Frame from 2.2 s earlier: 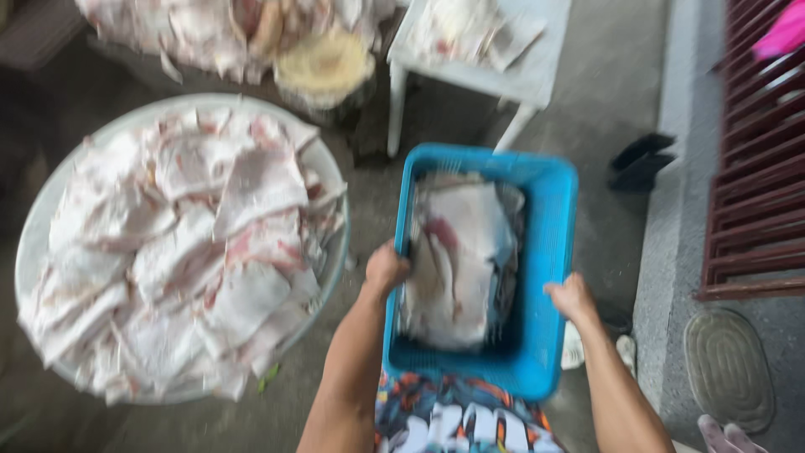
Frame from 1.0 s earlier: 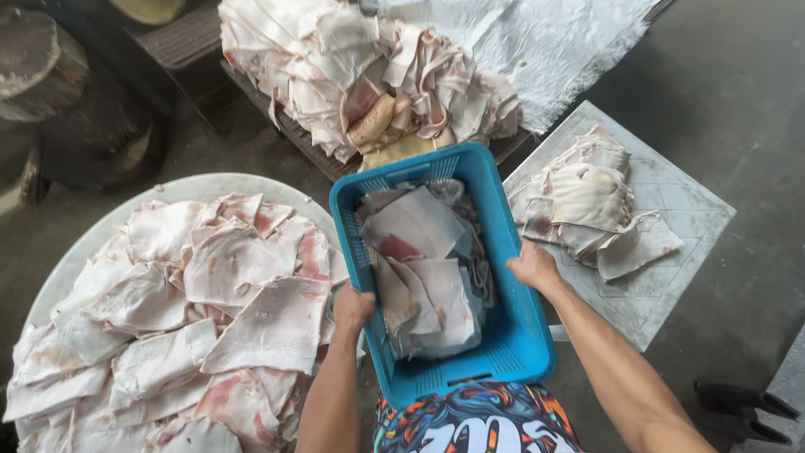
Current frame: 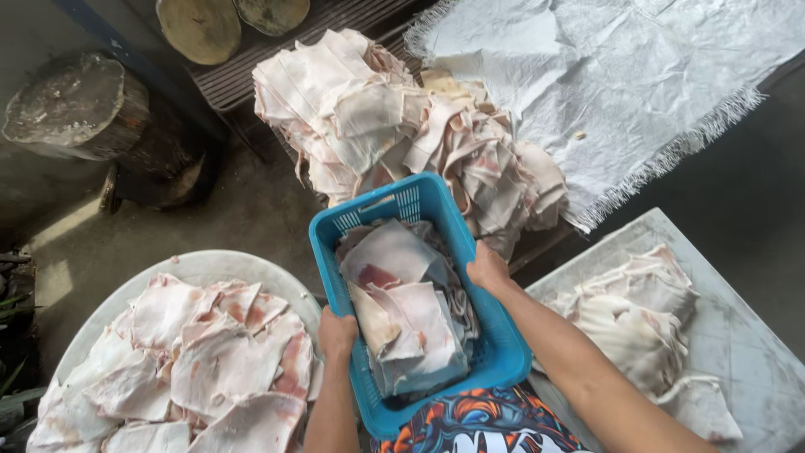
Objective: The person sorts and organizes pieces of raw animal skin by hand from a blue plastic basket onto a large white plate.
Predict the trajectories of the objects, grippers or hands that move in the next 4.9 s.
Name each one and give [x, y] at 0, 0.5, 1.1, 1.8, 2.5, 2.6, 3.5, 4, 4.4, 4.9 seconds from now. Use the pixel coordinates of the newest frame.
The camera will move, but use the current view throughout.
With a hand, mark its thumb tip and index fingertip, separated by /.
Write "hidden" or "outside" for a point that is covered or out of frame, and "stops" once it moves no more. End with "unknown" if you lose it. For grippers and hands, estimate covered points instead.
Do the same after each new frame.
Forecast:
blue plastic basket: [418, 302] [416, 298] [422, 294] [416, 292] [405, 286] [403, 286] [389, 292] stops
bunch of pale pink skin sheets: [402, 327] [402, 327] [402, 327] [402, 327] [399, 314] [401, 315] [346, 360] [364, 314] [381, 317] [379, 314]
left hand: [345, 320]/[339, 315] [345, 315]/[342, 311] [354, 313]/[333, 309] [347, 310]/[330, 305] [380, 310]/[342, 297] [369, 312]/[340, 299] [333, 370]/[338, 369] [339, 345]/[352, 325] [368, 327]/[363, 325] [375, 327]/[370, 320]
right hand: [474, 262]/[479, 253] [469, 247]/[471, 242] [472, 245]/[479, 232] [465, 249]/[475, 230] [446, 244]/[452, 213] [445, 243]/[445, 215] [358, 360]/[359, 357] [398, 300]/[378, 308] [404, 317]/[409, 306] [400, 318]/[404, 308]

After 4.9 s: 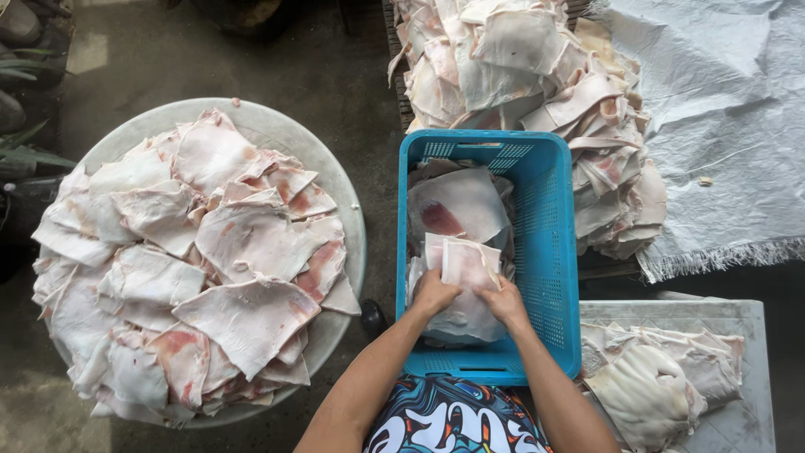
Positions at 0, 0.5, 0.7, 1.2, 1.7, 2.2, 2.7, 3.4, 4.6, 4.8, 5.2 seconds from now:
bunch of pale pink skin sheets: [463, 277] [534, 265] [509, 250] [294, 281] [65, 372] [90, 340] stops
bunch of white skin sheets with orange spot: hidden [434, 321] [434, 321] [434, 321] [434, 321] [434, 321] [449, 304] [480, 282] [555, 298] [553, 306] [530, 302]
left hand: [459, 289]/[450, 278] [494, 296]/[493, 284] [468, 288]/[461, 275] [212, 313]/[208, 292] [48, 389]/[23, 388] [161, 333]/[161, 321] [305, 281]/[310, 269] [468, 296]/[475, 291] [507, 283]/[508, 263] [505, 286]/[511, 273] [483, 281]/[481, 278]
right hand: [476, 290]/[481, 281] [529, 290]/[540, 265] [510, 282]/[520, 247] [296, 284]/[294, 263] [68, 351]/[56, 343] [239, 325]/[229, 313] [459, 306]/[473, 296] [504, 274]/[505, 269] [582, 288]/[568, 274] [596, 303]/[570, 292] [571, 302]/[569, 274]

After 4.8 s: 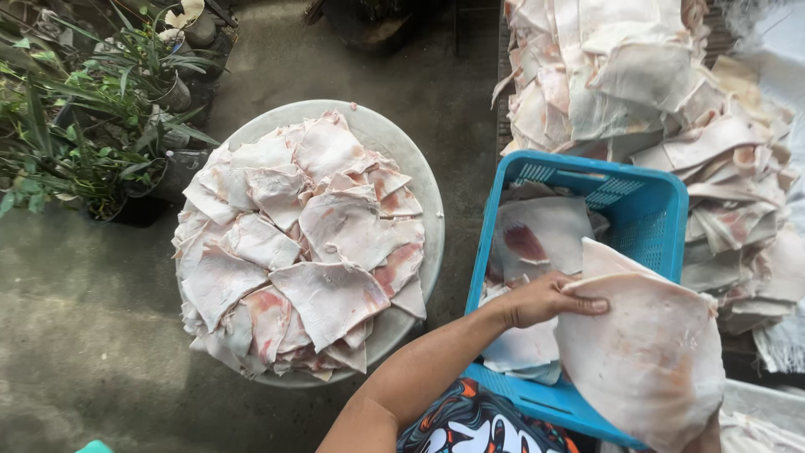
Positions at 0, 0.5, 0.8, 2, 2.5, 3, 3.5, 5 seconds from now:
bunch of white skin sheets with orange spot: [642, 346] [624, 336] [583, 299] [298, 166] stops
bunch of pink skin sheets with tan corner: hidden hidden hidden [515, 332] [517, 317] [561, 307] [581, 280] [610, 301]
left hand: [604, 311]/[607, 301] [581, 301]/[577, 299] [521, 260]/[526, 258] [251, 188]/[252, 185] [427, 210]/[436, 204] [536, 321]/[559, 291] [618, 263]/[636, 255] [608, 255]/[616, 254]
right hand: [690, 355]/[660, 338] [667, 344]/[668, 317] [620, 299]/[625, 277] [323, 230]/[326, 213] [521, 315]/[536, 293] [546, 320]/[544, 305] [562, 315]/[593, 305] [659, 305]/[649, 276]

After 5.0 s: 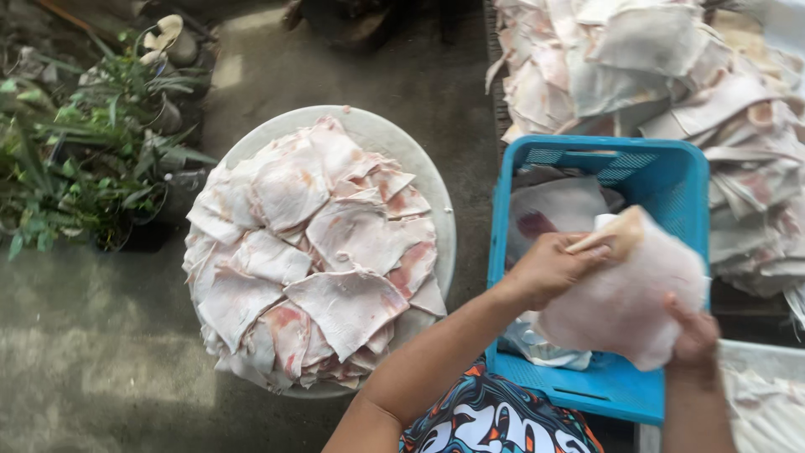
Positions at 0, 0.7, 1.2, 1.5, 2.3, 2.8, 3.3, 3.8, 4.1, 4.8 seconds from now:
skin sheet with dark red patch: [556, 211] [556, 211] [556, 211] [556, 211] [597, 208] [695, 213] [640, 224] [262, 221] [171, 272] [237, 178]
bunch of pink skin sheets with tan corner: [623, 292] [470, 246] [271, 306] [296, 270] stops
left hand: [613, 249]/[622, 246] [399, 233]/[411, 224] [217, 317]/[209, 306] [296, 274]/[303, 271] [564, 217]/[564, 219] [636, 200]/[622, 186] [605, 208]/[602, 189] [243, 235]/[253, 227] [162, 300]/[160, 295] [373, 231]/[378, 220]
right hand: [673, 292]/[661, 260] [485, 239]/[478, 220] [272, 289]/[294, 258] [333, 281]/[330, 269] [604, 224]/[607, 227] [716, 224]/[722, 204] [693, 229]/[688, 217] [309, 202]/[316, 199] [199, 244]/[204, 230] [483, 226]/[477, 215]

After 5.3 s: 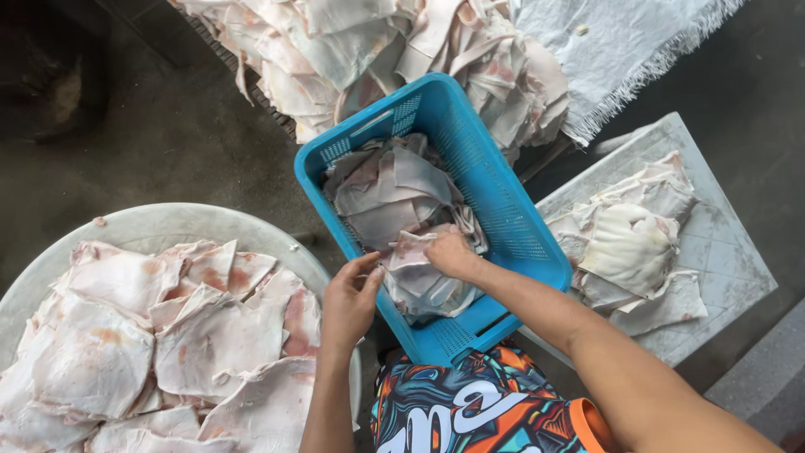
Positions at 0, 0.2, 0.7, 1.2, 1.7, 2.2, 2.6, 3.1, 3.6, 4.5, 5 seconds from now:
small pink skin sheet: [413, 255] [418, 259] [394, 273] [388, 264] [383, 263] [415, 267] [468, 269] hidden hidden [430, 251] [446, 233]
small white skin strip: hidden hidden hidden [455, 250] [444, 238] [443, 232] [466, 191] [548, 33] hidden hidden hidden
left hand: [382, 275]/[375, 256] [429, 281]/[415, 240] [410, 241]/[406, 240] [382, 249]/[379, 233] [382, 251]/[367, 225] [406, 256]/[399, 244] [435, 182]/[459, 195] [527, 30]/[549, 35] [479, 42]/[485, 46] [401, 231]/[397, 237] [451, 223]/[452, 198]
right hand: [432, 260]/[432, 257] [436, 267]/[429, 267] [447, 281]/[444, 252] [467, 266]/[449, 254] [461, 243]/[440, 234] [447, 236]/[438, 221] [492, 182]/[476, 167] [567, 44]/[559, 26] [528, 86]/[516, 80] [448, 235]/[446, 228] [438, 184]/[419, 195]

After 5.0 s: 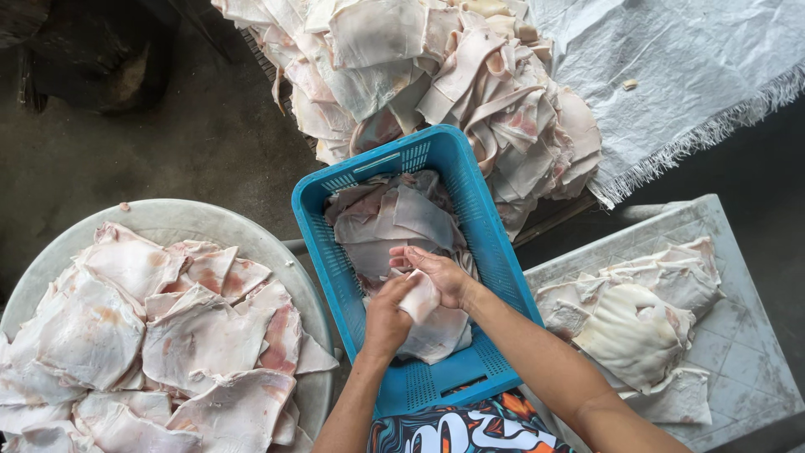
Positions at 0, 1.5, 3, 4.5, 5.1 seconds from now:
small pink skin sheet: [418, 297] [413, 222] [196, 375] stops
curled pale skin sheet: hidden hidden [404, 354] [366, 245] [376, 239]
left hand: [412, 300]/[417, 275] [332, 298]/[324, 271] outside [357, 243]/[357, 235] [354, 261]/[371, 241]
right hand: [411, 253]/[396, 256] [419, 228]/[402, 220] outside [394, 230]/[373, 210] [400, 228]/[386, 215]

